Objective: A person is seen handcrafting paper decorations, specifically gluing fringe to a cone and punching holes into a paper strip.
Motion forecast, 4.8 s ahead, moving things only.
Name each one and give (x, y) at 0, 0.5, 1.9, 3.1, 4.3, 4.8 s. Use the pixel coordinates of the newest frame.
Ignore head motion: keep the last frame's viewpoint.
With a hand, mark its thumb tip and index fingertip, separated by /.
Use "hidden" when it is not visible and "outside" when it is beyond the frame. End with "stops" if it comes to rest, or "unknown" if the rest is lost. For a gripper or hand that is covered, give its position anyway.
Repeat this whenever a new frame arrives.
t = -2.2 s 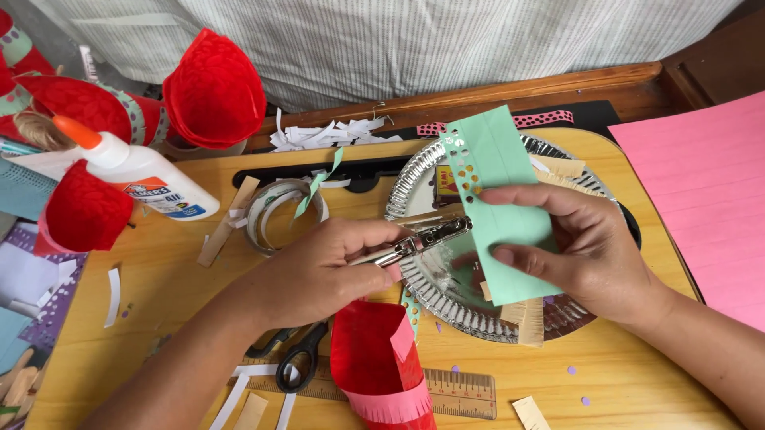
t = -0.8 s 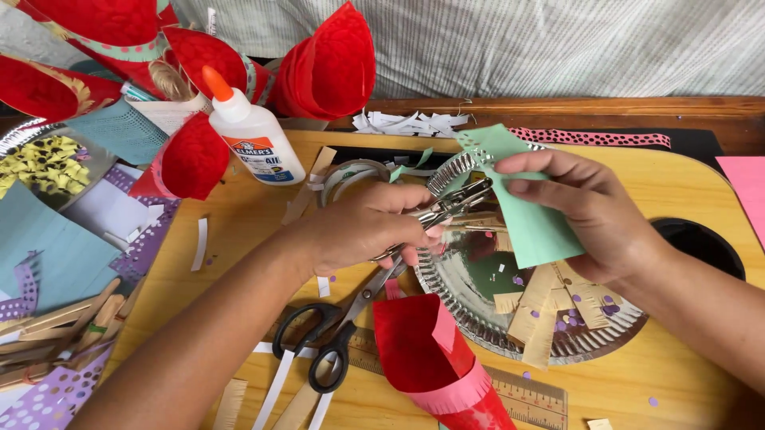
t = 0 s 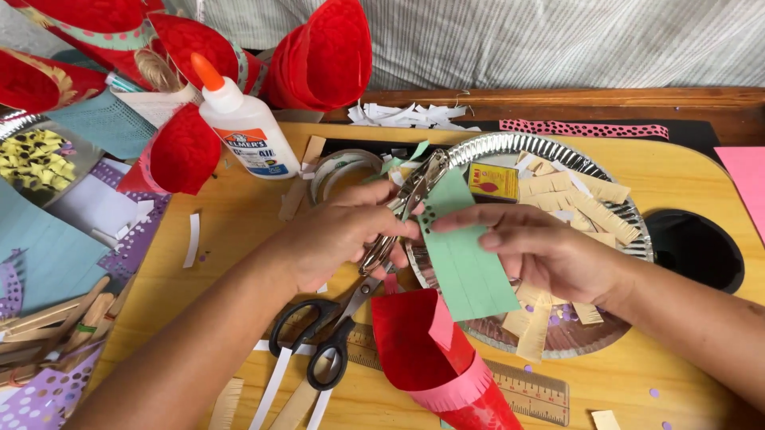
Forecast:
metal hole punch: (406, 203) (406, 209) (432, 229) (442, 231) (445, 233) (450, 246)
mint green paper strip with punched holes: (466, 245) (471, 245) (507, 224) (505, 222) (510, 227) (520, 236)
left hand: (409, 223)/(422, 221) (401, 225)/(418, 225) (396, 257)/(414, 270) (417, 258)/(398, 271) (436, 255)/(406, 272) (446, 262)/(432, 264)
right hand: (482, 243)/(439, 224) (482, 233)/(440, 224) (494, 250)/(483, 206) (491, 253)/(481, 195) (500, 246)/(519, 147) (501, 231)/(488, 225)

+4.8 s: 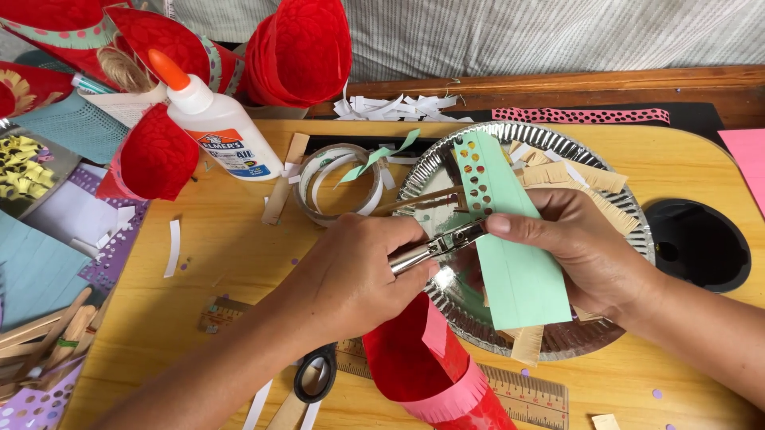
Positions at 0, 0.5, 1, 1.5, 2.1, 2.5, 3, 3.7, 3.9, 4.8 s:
metal hole punch: (440, 245) (438, 248) (436, 250) (436, 250) (423, 221) (417, 220) (419, 228) (427, 234) stops
mint green paper strip with punched holes: (514, 231) (512, 226) (505, 228) (504, 229) (506, 207) (515, 192) (510, 201) stops
left hand: (435, 262)/(421, 263) (439, 265)/(418, 265) (439, 269)/(405, 267) (437, 269)/(410, 267) (409, 251)/(405, 265) (406, 247)/(358, 260) (406, 255)/(359, 255) (413, 265)/(373, 266) (414, 276)/(380, 273) (404, 260)/(410, 272)
right hand: (494, 226)/(481, 220) (489, 231)/(478, 230) (482, 235)/(487, 237) (480, 235)/(484, 237) (496, 240)/(481, 215) (503, 228)/(489, 193) (496, 233)/(479, 204) (492, 241)/(475, 216) (494, 240)/(481, 223) (496, 241)/(479, 228)

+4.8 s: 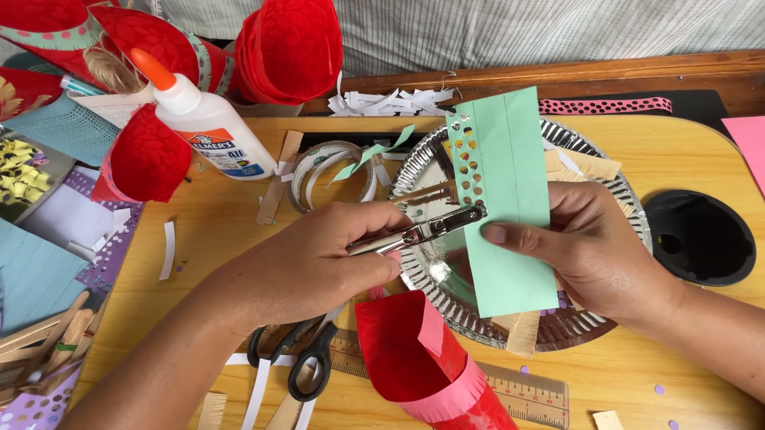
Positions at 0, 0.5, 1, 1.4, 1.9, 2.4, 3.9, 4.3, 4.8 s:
metal hole punch: (423, 232) (421, 224) (426, 227) (427, 229) (432, 231) (436, 246) (429, 224) (436, 231) (440, 234)
mint green paper strip with punched holes: (506, 202) (504, 204) (505, 204) (506, 206) (516, 215) (518, 222) (516, 202) (514, 206) (510, 209)
left hand: (398, 260)/(405, 272) (405, 248)/(417, 262) (417, 255)/(384, 268) (418, 260)/(377, 268) (422, 262)/(382, 268) (436, 269)/(408, 256) (427, 251)/(372, 260) (430, 257)/(377, 269) (432, 260)/(383, 274)
right hand: (493, 238)/(476, 225) (492, 238)/(475, 227) (491, 237)/(471, 219) (491, 237)/(473, 221) (501, 219)/(485, 219) (478, 228)/(477, 227) (493, 235)/(471, 215) (487, 236)/(469, 215) (485, 245)/(464, 217)

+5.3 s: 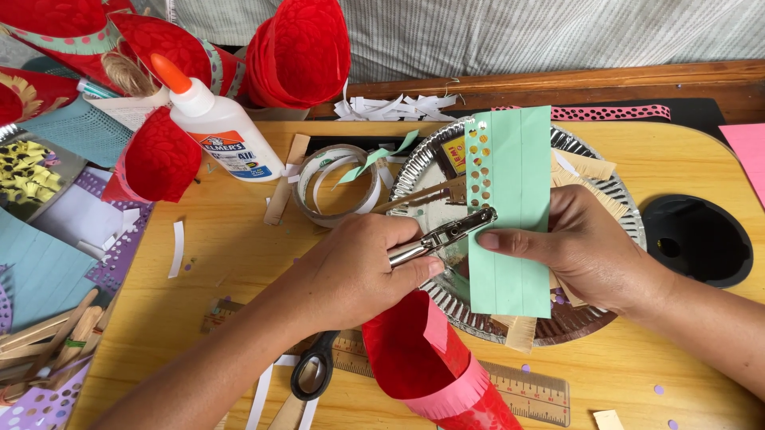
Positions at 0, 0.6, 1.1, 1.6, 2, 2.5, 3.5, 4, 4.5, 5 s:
metal hole punch: (442, 236) (438, 244) (441, 248) (441, 245) (441, 245) (436, 240) (437, 230) (441, 232) (442, 231) (459, 237)
mint green paper strip with punched holes: (510, 211) (512, 220) (516, 220) (517, 218) (516, 218) (516, 213) (515, 198) (520, 196) (518, 197) (561, 198)
left hand: (439, 262)/(383, 266) (441, 269)/(392, 272) (446, 272)/(387, 270) (446, 272)/(388, 268) (446, 273)/(388, 269) (443, 266)/(385, 264) (432, 255)/(377, 263) (439, 259)/(389, 272) (441, 257)/(384, 268) (428, 261)/(412, 241)
right hand: (486, 244)/(470, 223) (489, 224)/(471, 228) (481, 229)/(473, 209) (482, 225)/(472, 204) (480, 226)/(470, 206) (480, 216)/(463, 196) (500, 229)/(485, 216) (501, 231)/(490, 218) (500, 232)/(490, 222) (496, 245)/(488, 205)

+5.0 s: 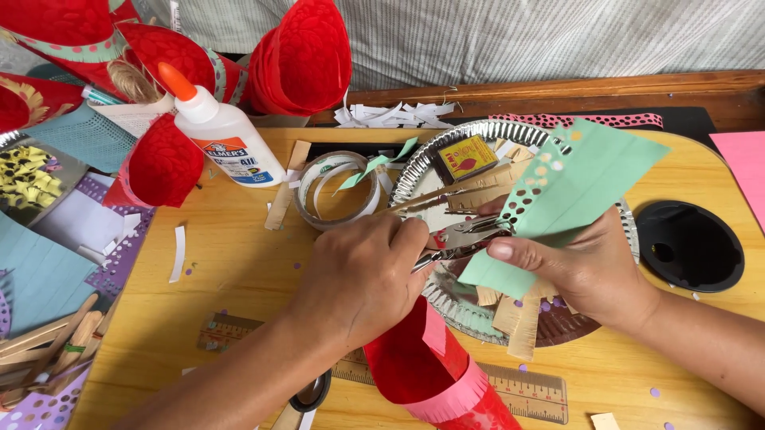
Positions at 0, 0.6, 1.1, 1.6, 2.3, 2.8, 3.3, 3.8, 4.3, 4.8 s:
metal hole punch: (457, 241) (456, 242) (451, 240) (450, 242) (433, 232) (439, 234) (442, 240) (443, 242) (440, 244) (443, 231)
mint green paper strip with punched holes: (556, 203) (554, 211) (542, 214) (538, 216) (511, 193) (516, 197) (510, 198) (509, 200) (508, 203) (524, 190)
left hand: (426, 266)/(411, 245) (419, 258)/(415, 245) (420, 266)/(410, 246) (421, 268)/(409, 247) (425, 262)/(375, 272) (434, 262)/(378, 274) (435, 267)/(387, 283) (437, 270)/(392, 281) (436, 271)/(392, 281) (413, 262)/(396, 237)
right hand: (493, 249)/(485, 210) (488, 245)/(484, 193) (481, 232)/(475, 201) (480, 233)/(471, 200) (498, 225)/(482, 222) (494, 229)/(466, 224) (494, 232)/(478, 219) (493, 237)/(482, 228) (493, 240)/(484, 236) (501, 228)/(476, 207)

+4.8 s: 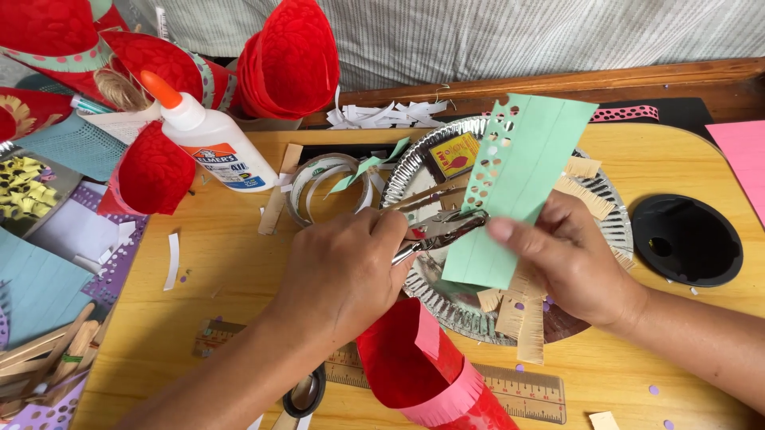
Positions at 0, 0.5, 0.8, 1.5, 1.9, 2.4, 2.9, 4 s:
metal hole punch: (436, 232) (441, 239) (445, 243) (443, 243) (441, 239) (433, 241) (422, 229) (433, 265)
mint green paper strip with punched holes: (516, 189) (535, 204) (541, 215) (535, 215) (528, 200) (512, 198) (510, 191) (537, 171)
left hand: (407, 264)/(389, 239) (389, 232)/(386, 246) (385, 234)/(389, 252) (380, 235)/(390, 254) (413, 272)/(395, 250) (427, 267)/(376, 276) (416, 256)/(378, 266) (420, 287)/(400, 255)
right hand: (494, 228)/(468, 207) (473, 249)/(462, 215) (479, 250)/(475, 222) (476, 246)/(476, 228) (474, 236)/(470, 225) (471, 250)/(462, 229) (476, 245)/(463, 214) (499, 205)/(490, 177)

